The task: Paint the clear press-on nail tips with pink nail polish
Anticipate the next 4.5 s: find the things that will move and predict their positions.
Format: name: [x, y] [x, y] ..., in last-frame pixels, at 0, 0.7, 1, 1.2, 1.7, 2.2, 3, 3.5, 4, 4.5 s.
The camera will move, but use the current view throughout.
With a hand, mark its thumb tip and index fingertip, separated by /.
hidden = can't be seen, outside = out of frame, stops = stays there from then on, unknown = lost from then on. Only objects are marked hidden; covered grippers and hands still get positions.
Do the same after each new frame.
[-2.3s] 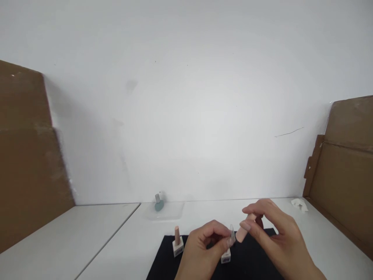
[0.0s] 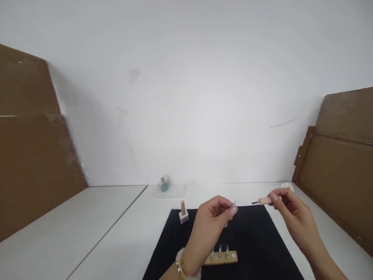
pink nail polish brush cap: [265, 201] [255, 243] [257, 248] [253, 251] [253, 253] [251, 252] [243, 256] stops
clear nail tip on peg: [234, 207] [232, 236] [228, 235] [231, 240] [236, 248] stops
left hand: [238, 208]/[233, 211] [240, 240]/[234, 245] [234, 238]/[232, 239] [236, 241]/[228, 232] [242, 251]/[231, 240] [239, 256]/[229, 230] [206, 269]/[209, 251] [197, 271]/[201, 249] [197, 274]/[202, 251] [199, 273]/[203, 252]
right hand: [272, 193]/[271, 196] [261, 240]/[248, 248] [243, 249]/[241, 255] [235, 251]/[231, 250] [234, 253]/[232, 254] [231, 260]/[231, 262] [235, 255]/[233, 258] stops

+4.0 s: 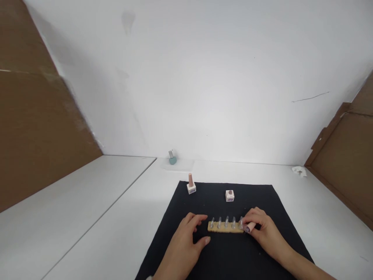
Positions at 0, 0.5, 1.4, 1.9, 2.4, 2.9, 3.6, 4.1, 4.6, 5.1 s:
pink nail polish brush cap: [250, 227] [250, 227] [249, 228] [259, 246] [246, 249] [246, 247] [251, 246] [272, 222] [242, 176] [238, 186]
clear nail tip on peg: [234, 222] [234, 222] [234, 222] [234, 222] [234, 222] [235, 222] [241, 229] [216, 249] [210, 184] [209, 192]
left hand: [204, 238]/[208, 220] [205, 237]/[209, 220] [205, 239]/[209, 222] [218, 240]/[220, 247] [228, 243]/[232, 228] [230, 237]/[233, 226] [234, 235]/[240, 231] [218, 252]/[220, 259] [213, 188]/[210, 188] [213, 196]/[210, 197]
right hand: [241, 224]/[239, 229] [241, 225]/[238, 228] [242, 227]/[237, 227] [252, 239]/[245, 242] [253, 247]/[235, 231] [253, 246]/[235, 233] [252, 243]/[236, 235] [268, 225]/[259, 205] [241, 171]/[242, 176] [238, 181]/[238, 187]

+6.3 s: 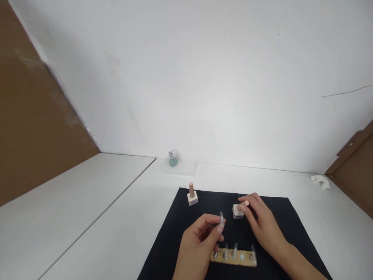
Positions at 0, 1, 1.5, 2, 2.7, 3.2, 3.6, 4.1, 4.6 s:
pink nail polish brush cap: [244, 205] [254, 210] [257, 216] [249, 229] [255, 213] [260, 205] [247, 225] [247, 223] [251, 214]
clear nail tip on peg: [221, 219] [236, 235] [238, 238] [240, 238] [238, 239] [237, 234] [233, 229] [234, 231] [238, 238]
left hand: [227, 223]/[224, 224] [231, 240]/[236, 244] [232, 242]/[238, 246] [233, 242]/[239, 249] [232, 244]/[237, 250] [234, 243]/[237, 243] [239, 239]/[234, 239] [240, 240]/[235, 243] [232, 246]/[236, 248]
right hand: [244, 203]/[238, 203] [252, 204]/[253, 217] [254, 208]/[256, 223] [245, 218]/[253, 236] [252, 205]/[257, 221] [257, 198]/[260, 211] [244, 217]/[248, 231] [244, 214]/[248, 228] [248, 207]/[252, 221]

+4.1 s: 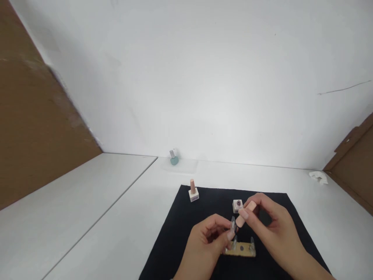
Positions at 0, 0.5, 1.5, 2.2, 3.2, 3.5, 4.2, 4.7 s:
pink nail polish brush cap: [245, 215] [249, 207] [251, 215] [251, 213] [245, 238] [250, 230] [255, 208] [257, 213]
clear nail tip on peg: [233, 224] [237, 230] [241, 233] [235, 228] [230, 229] [230, 229] [240, 236] [241, 239]
left hand: [238, 231]/[234, 234] [232, 238]/[235, 239] [232, 237]/[238, 243] [240, 232]/[238, 236] [234, 237]/[232, 240] [233, 236]/[231, 239] [238, 245]/[236, 243] [238, 247]/[239, 247]
right hand: [242, 207]/[246, 220] [245, 200]/[250, 214] [244, 207]/[253, 220] [247, 203]/[246, 213] [242, 224]/[245, 243] [246, 214]/[245, 225] [253, 198]/[254, 200] [252, 201]/[253, 203]

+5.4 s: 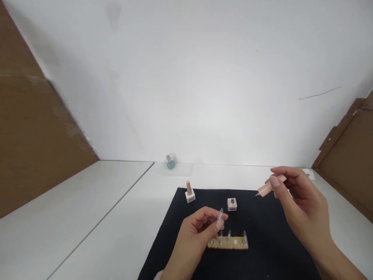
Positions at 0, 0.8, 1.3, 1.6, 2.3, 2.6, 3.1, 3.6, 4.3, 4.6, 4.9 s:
pink nail polish brush cap: [269, 187] [298, 224] [298, 227] [296, 227] [295, 228] [295, 227] [295, 228] [283, 263] [266, 265] stops
clear nail tip on peg: [221, 215] [240, 238] stops
clear nail tip on peg: [229, 236] [229, 236] [229, 236] [229, 236] [229, 236] [229, 236] [229, 236] [229, 235] [232, 236] [233, 241] [233, 248]
left hand: [226, 219]/[223, 222] [230, 241]/[239, 247] [228, 238]/[239, 245] [227, 236]/[237, 244] [225, 236]/[234, 245] [225, 239]/[235, 245] [221, 243]/[230, 230] [218, 245]/[228, 242] [222, 248]/[231, 236] [224, 248]/[234, 247] [221, 252]/[232, 255]
right hand: [272, 176]/[271, 173] [301, 211]/[290, 213] [300, 213]/[294, 227] [298, 214]/[292, 226] [297, 214]/[291, 231] [296, 214]/[290, 230] [296, 215]/[291, 232] [270, 238]/[263, 243] [252, 247]/[243, 239] stops

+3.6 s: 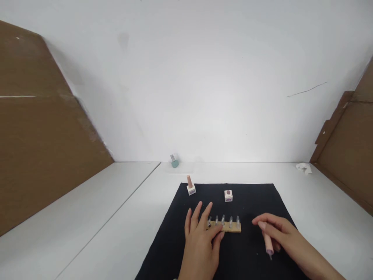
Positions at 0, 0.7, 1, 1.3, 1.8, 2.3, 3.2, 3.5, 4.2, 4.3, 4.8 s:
pink nail polish brush cap: [268, 241] [255, 245] [254, 245] [254, 245] [262, 212] [225, 197] [229, 188] [235, 214] [230, 212] [233, 198] [251, 178]
clear nail tip on peg: [223, 220] [225, 221] [225, 224] [225, 230] [217, 219] [221, 209] [222, 219] [219, 215] [218, 213] [216, 210] [225, 224]
left hand: [213, 228]/[223, 227] [216, 230]/[225, 222] [217, 230]/[226, 230] [215, 233]/[225, 236] [213, 222]/[218, 225] [218, 212]/[218, 217] [218, 220]/[223, 224] [214, 218]/[218, 220] [214, 215]/[217, 218] [213, 212]/[215, 215] [215, 229]/[222, 234]
right hand: [256, 220]/[252, 227] [242, 230]/[236, 225] [243, 229]/[235, 225] [242, 230]/[235, 227] [258, 198]/[256, 206] [221, 185]/[221, 187] [225, 180]/[229, 185] [225, 200]/[216, 203] [221, 197]/[223, 208] [226, 183]/[228, 194] [248, 161]/[246, 172]

